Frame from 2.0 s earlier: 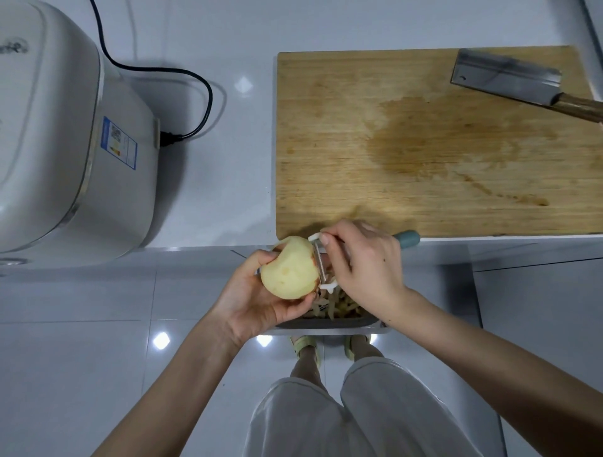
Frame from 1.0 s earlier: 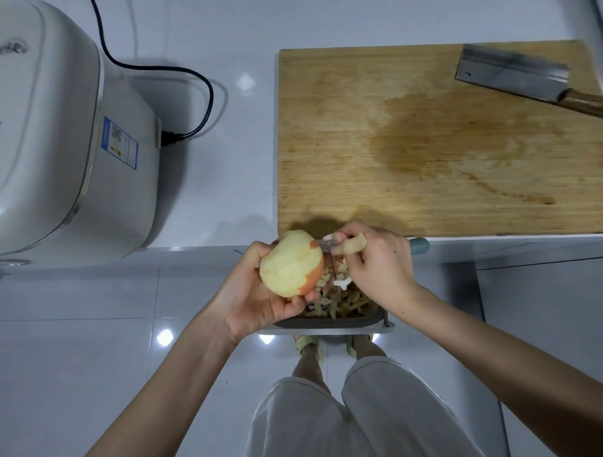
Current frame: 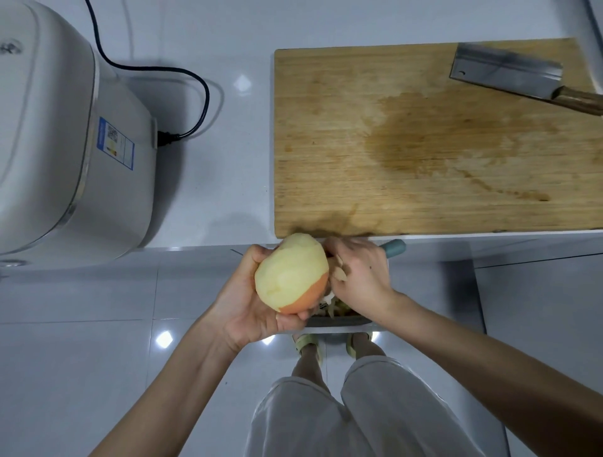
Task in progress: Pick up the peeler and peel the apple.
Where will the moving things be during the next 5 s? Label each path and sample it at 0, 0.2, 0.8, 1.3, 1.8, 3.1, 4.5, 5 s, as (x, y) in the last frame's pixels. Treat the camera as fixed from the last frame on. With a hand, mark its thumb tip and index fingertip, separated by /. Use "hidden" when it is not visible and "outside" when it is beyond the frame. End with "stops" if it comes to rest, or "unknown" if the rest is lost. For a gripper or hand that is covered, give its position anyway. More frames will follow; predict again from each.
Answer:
peeled apple: (292, 273) (281, 268) (279, 267) (284, 268) (295, 268) (289, 256) (308, 270) (310, 262)
white peeler with teal handle: (356, 264) (356, 266) (360, 264) (339, 255) (355, 263) (371, 268) (355, 242) (357, 244)
left hand: (291, 266)/(327, 272) (281, 260)/(312, 263) (275, 254)/(295, 263) (289, 252)/(303, 273) (288, 254)/(321, 276) (284, 247)/(314, 254) (306, 258)/(319, 249) (322, 249)/(337, 239)
right hand: (330, 258)/(326, 259) (324, 260)/(332, 258) (333, 240)/(326, 241) (304, 238)/(306, 236) (330, 255)/(322, 253) (331, 270)/(353, 273) (329, 223)/(335, 227) (332, 223)/(326, 227)

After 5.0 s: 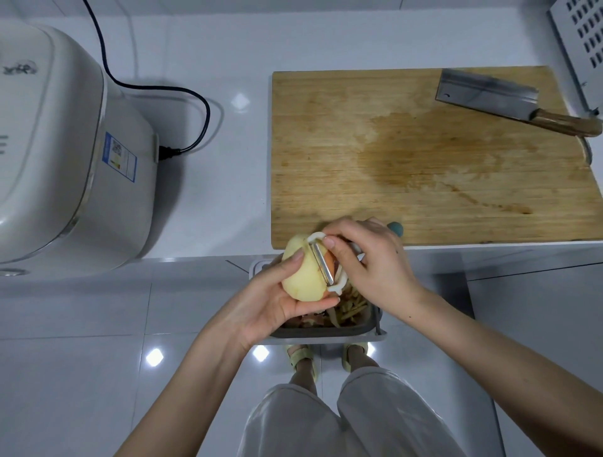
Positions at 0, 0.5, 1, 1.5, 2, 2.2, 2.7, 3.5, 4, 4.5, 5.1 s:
peeled apple: (306, 269) (304, 283) (280, 273) (290, 287) (293, 295) (291, 292) (270, 284) (275, 277) (292, 280) (288, 292) (289, 288)
white peeler with teal handle: (351, 253) (347, 254) (350, 274) (343, 292) (325, 255) (332, 252) (351, 282) (349, 279) (335, 303) (366, 282) (336, 265)
left hand: (317, 256)/(332, 248) (299, 248)/(325, 271) (263, 242)/(297, 255) (292, 280)/(299, 265) (309, 310)/(308, 275) (307, 312)/(302, 270) (287, 305)/(278, 261) (288, 295)/(277, 251) (318, 292)/(293, 253) (305, 305)/(294, 265) (309, 318)/(296, 269)
right hand: (327, 233)/(322, 237) (321, 234)/(322, 243) (331, 256)/(332, 265) (317, 261)/(307, 282) (289, 254)/(294, 256) (299, 243)/(303, 250) (324, 265)/(325, 274) (328, 260)/(317, 264) (315, 275)/(316, 284) (325, 268)/(343, 266) (299, 256)/(297, 256)

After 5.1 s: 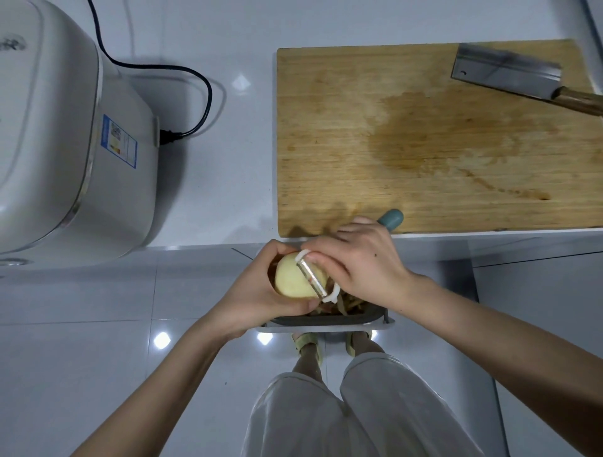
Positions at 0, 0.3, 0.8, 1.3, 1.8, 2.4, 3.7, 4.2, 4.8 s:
peeled apple: (299, 278) (295, 283) (299, 282) (313, 269) (311, 275) (298, 277) (312, 264) (306, 267) (302, 273)
white peeler with teal handle: (347, 254) (359, 256) (361, 259) (355, 285) (351, 292) (377, 273) (358, 289) (353, 274) (381, 259)
left hand: (320, 309)/(305, 258) (305, 307)/(299, 257) (310, 313)/(303, 252) (334, 299)/(310, 243) (317, 261)/(311, 237) (304, 261)/(306, 257) (335, 296)/(309, 238) (305, 249)/(306, 234) (309, 269)/(310, 250)
right hand: (308, 246)/(306, 245) (330, 234)/(323, 234) (329, 245)/(324, 248) (336, 261)/(330, 267) (334, 262)/(323, 269) (356, 275)/(354, 272) (332, 266)/(331, 272) (336, 258)/(329, 268) (353, 244)/(350, 232)

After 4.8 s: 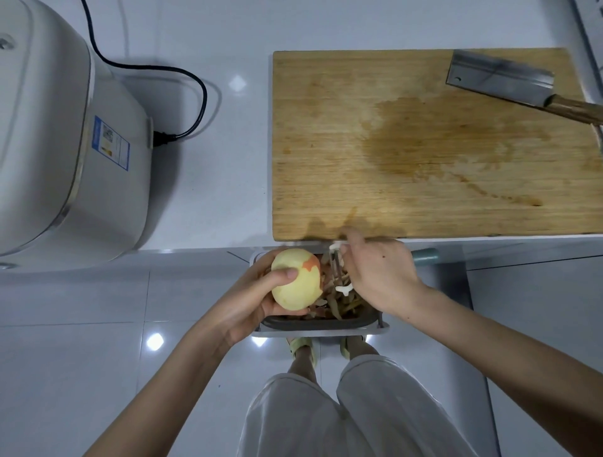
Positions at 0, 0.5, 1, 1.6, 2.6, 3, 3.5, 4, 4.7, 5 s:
peeled apple: (296, 279) (302, 289) (300, 282) (288, 271) (296, 272) (306, 269) (303, 280) (294, 278) (296, 283) (286, 266)
white peeler with teal handle: (375, 264) (351, 254) (365, 260) (365, 270) (357, 298) (357, 298) (348, 290) (376, 268) (346, 241) (366, 256)
left hand: (303, 275)/(305, 255) (304, 290)/(307, 268) (294, 286)/(314, 258) (292, 274)/(295, 241) (314, 287)/(289, 241) (288, 239)/(303, 231) (299, 285)/(314, 257) (291, 296)/(306, 255) (309, 264)/(305, 252) (276, 240)/(291, 239)
right hand: (348, 249)/(345, 237) (312, 243)/(320, 248) (337, 237)/(336, 245) (337, 254)/(337, 258) (325, 264)/(320, 280) (331, 265)/(327, 279) (331, 258)/(320, 273) (361, 258)/(354, 263) (309, 227)/(311, 236) (338, 233)/(331, 243)

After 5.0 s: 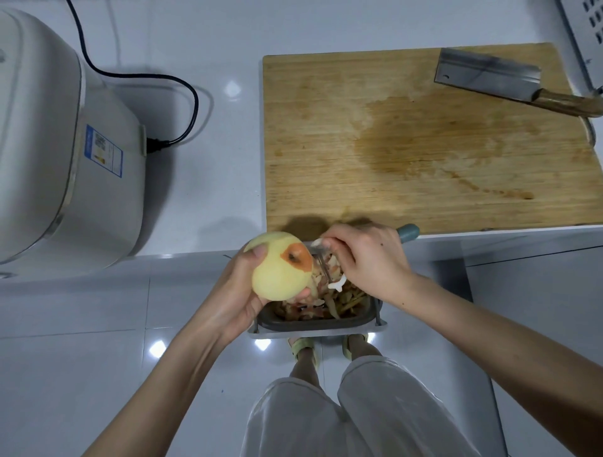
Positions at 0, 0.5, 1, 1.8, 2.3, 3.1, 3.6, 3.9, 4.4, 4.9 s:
peeled apple: (279, 267) (279, 269) (283, 284) (292, 300) (294, 304) (285, 281) (277, 272) (276, 268) (286, 255) (302, 255)
white peeler with teal handle: (358, 254) (350, 250) (347, 244) (348, 245) (337, 247) (353, 280) (371, 281) (375, 276) (367, 289) (349, 281)
left hand: (267, 241)/(283, 240) (265, 246)/(289, 244) (285, 247)/(320, 284) (299, 265)/(324, 307) (305, 257)/(318, 307) (287, 249)/(297, 265) (277, 239)/(287, 253) (294, 250)/(278, 246) (286, 229)/(290, 238) (289, 212)/(309, 238)
right hand: (329, 233)/(323, 243) (317, 228)/(316, 239) (309, 227)/(309, 231) (304, 241)/(312, 245) (290, 247)/(297, 249) (327, 260)/(294, 248) (334, 271)/(317, 264) (348, 269)/(338, 266) (329, 283)/(315, 270) (319, 263)/(312, 241)

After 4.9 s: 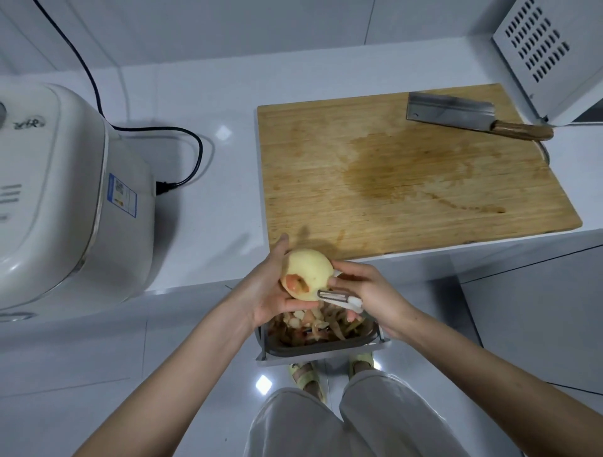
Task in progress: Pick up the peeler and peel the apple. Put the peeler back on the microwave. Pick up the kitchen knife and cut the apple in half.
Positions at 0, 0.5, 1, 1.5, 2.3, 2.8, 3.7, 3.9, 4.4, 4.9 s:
peeled apple: (306, 274) (346, 228) (428, 140) (485, 73) (425, 119) (417, 128) (412, 134) (413, 133) (412, 127) (407, 152)
white peeler with teal handle: (351, 302) (400, 267) (527, 122) outside outside outside outside outside hidden hidden
cleaver with wooden handle: (471, 115) (471, 115) (471, 115) (471, 115) (473, 112) (453, 71) (427, 95) (424, 96) (400, 120) (407, 115)
left hand: (293, 236)/(311, 259) (352, 222)/(347, 224) (438, 130)/(423, 140) (504, 57)/(475, 77) (435, 103)/(411, 121) (424, 117)/(410, 131) (416, 123)/(397, 137) (417, 122)/(396, 137) (417, 121)/(401, 136) (415, 145)/(393, 149)
right hand: (323, 280)/(315, 261) (386, 228)/(380, 233) (585, 72)/(583, 90) outside (492, 121)/(499, 111) (487, 80)/(485, 87) (462, 102)/(457, 107) (457, 102)/(454, 107) (429, 135)/(425, 131) (434, 127)/(438, 131)

